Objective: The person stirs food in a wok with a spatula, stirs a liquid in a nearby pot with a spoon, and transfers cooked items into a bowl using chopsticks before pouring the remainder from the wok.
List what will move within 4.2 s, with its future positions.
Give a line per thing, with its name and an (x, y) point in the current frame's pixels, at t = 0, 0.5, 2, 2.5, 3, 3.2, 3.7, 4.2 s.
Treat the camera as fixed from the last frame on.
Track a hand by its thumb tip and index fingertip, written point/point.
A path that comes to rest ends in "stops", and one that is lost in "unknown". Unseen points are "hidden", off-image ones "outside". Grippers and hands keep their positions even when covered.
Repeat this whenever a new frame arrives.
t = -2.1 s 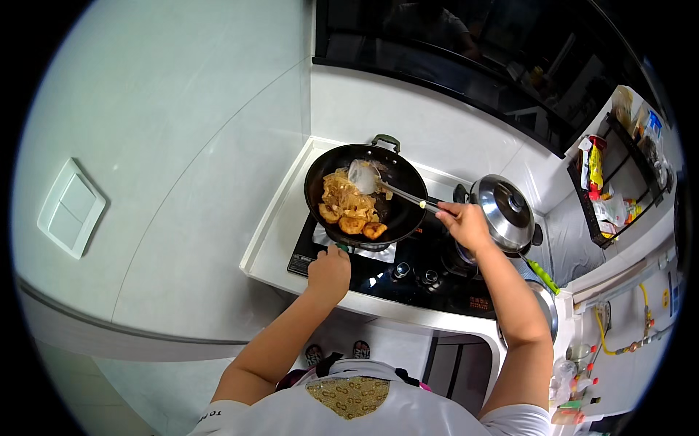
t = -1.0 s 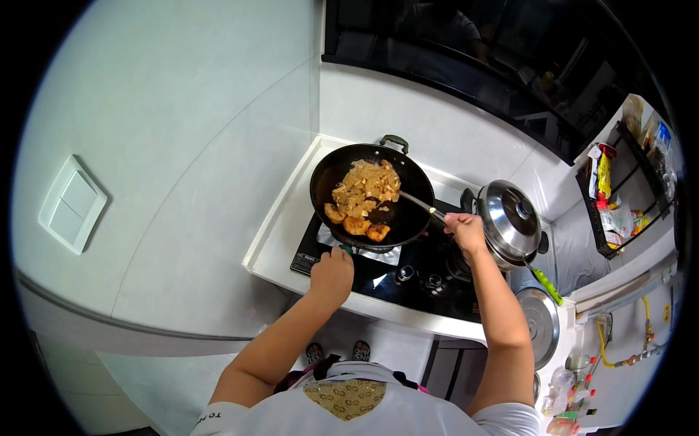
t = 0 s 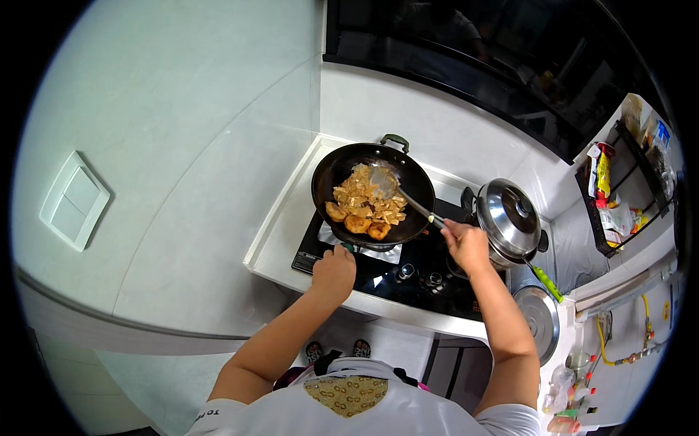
metal spatula with pale handle: (412, 203) (395, 198) (395, 200) (376, 199) (396, 206) (415, 201) (424, 217) (417, 224)
right hand: (445, 231)/(446, 224) (417, 218)/(418, 217) (429, 235)/(431, 225) (418, 231)/(408, 215) (438, 233)/(432, 218) (468, 228)/(457, 213) (473, 243)/(464, 228) (461, 250)/(456, 234)

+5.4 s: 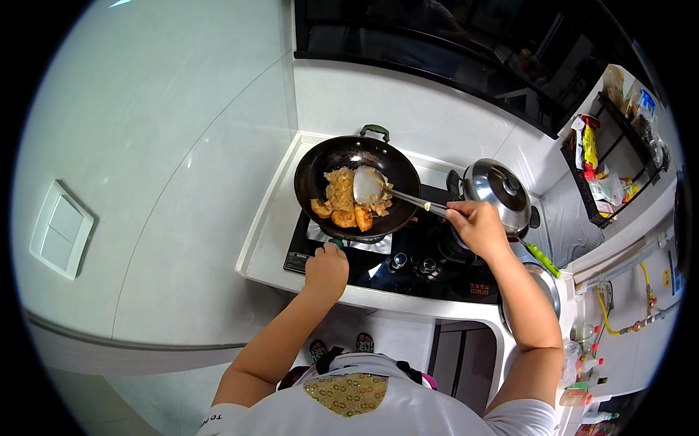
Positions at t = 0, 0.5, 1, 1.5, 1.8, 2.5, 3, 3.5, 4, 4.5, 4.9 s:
metal spatula with pale handle: (406, 197) (404, 210) (408, 217) (406, 215) (402, 207) (407, 215) (394, 211) (370, 217) (375, 212) (381, 211) (381, 199)
right hand: (449, 214)/(452, 208) (442, 224)/(441, 214) (458, 232)/(446, 217) (449, 228)/(451, 222) (452, 227)/(451, 224) (451, 230)/(452, 224) (444, 235)/(443, 228) (416, 240)/(418, 230) (422, 235)/(421, 224) (428, 230)/(427, 222) (440, 225)/(433, 208)

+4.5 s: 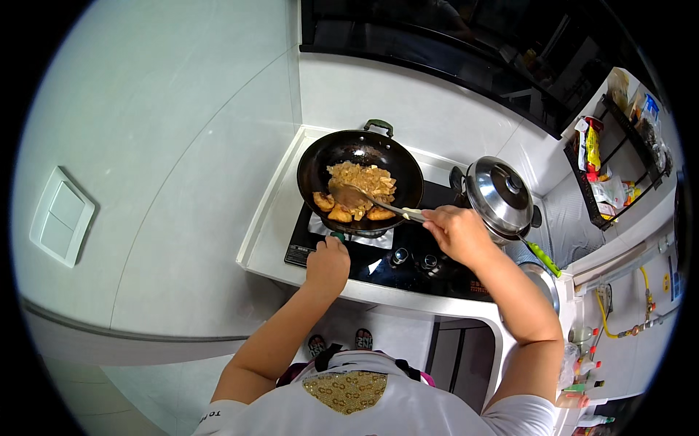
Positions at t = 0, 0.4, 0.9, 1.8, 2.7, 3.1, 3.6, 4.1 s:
metal spatula with pale handle: (383, 205) (384, 192) (369, 195) (392, 195) (387, 197) (410, 178) (397, 189) (399, 168)
right hand: (430, 225)/(429, 217) (443, 220)/(435, 202) (424, 227)/(413, 207) (437, 212)/(426, 194) (429, 203)/(420, 195) (447, 185)/(446, 178) (431, 186)/(434, 196) (440, 186)/(441, 182)

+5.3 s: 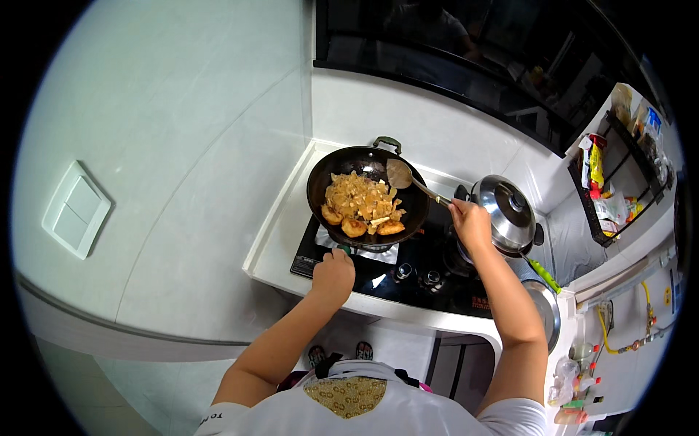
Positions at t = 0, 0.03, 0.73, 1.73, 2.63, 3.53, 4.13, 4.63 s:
metal spatula with pale handle: (423, 187) (423, 188) (402, 189) (396, 190) (394, 222) (386, 240) (365, 249) (382, 236)
right hand: (452, 206)/(454, 203) (450, 204)/(452, 201) (443, 212)/(443, 210) (416, 210)/(420, 197) (427, 267)/(426, 252) (409, 284)/(415, 269) (391, 292)/(397, 275) (404, 282)/(410, 265)

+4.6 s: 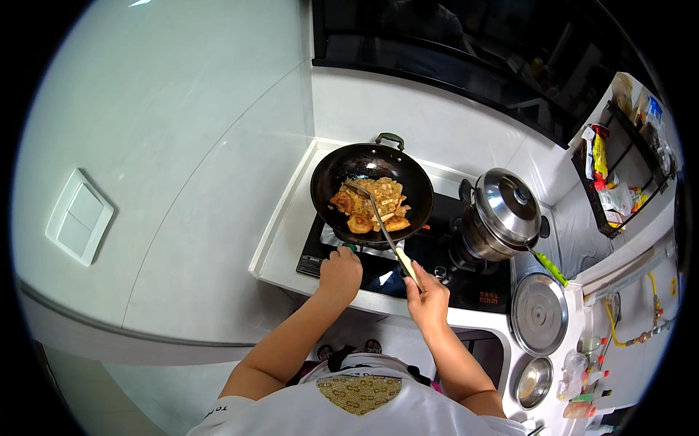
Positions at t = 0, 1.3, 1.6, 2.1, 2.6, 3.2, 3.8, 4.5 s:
metal spatula with pale handle: (386, 232) (381, 228) (378, 224) (389, 216) (390, 208) (382, 213) (410, 233) (403, 251)
right hand: (410, 278)/(415, 261) (409, 264)/(413, 249) (414, 256)/(417, 245) (430, 233)/(424, 235) (437, 227)/(428, 227) (421, 239)/(416, 236) (430, 275)/(435, 262) (413, 305)/(421, 288)

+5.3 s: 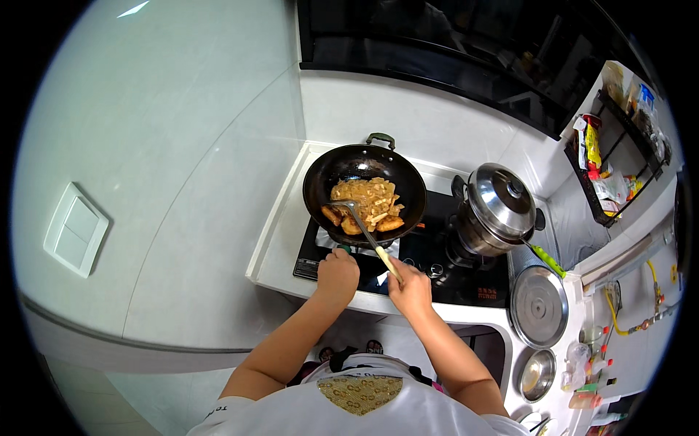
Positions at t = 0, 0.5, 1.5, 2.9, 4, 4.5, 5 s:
metal spatula with pale handle: (367, 234) (426, 220) (420, 192) (428, 195) (413, 192) (411, 204) (388, 194)
right hand: (392, 276)/(393, 258) (461, 253)/(457, 236) (450, 192)/(453, 197) (460, 187)/(460, 193) (448, 220)/(450, 210) (447, 228)/(448, 220) (413, 207)/(413, 214)

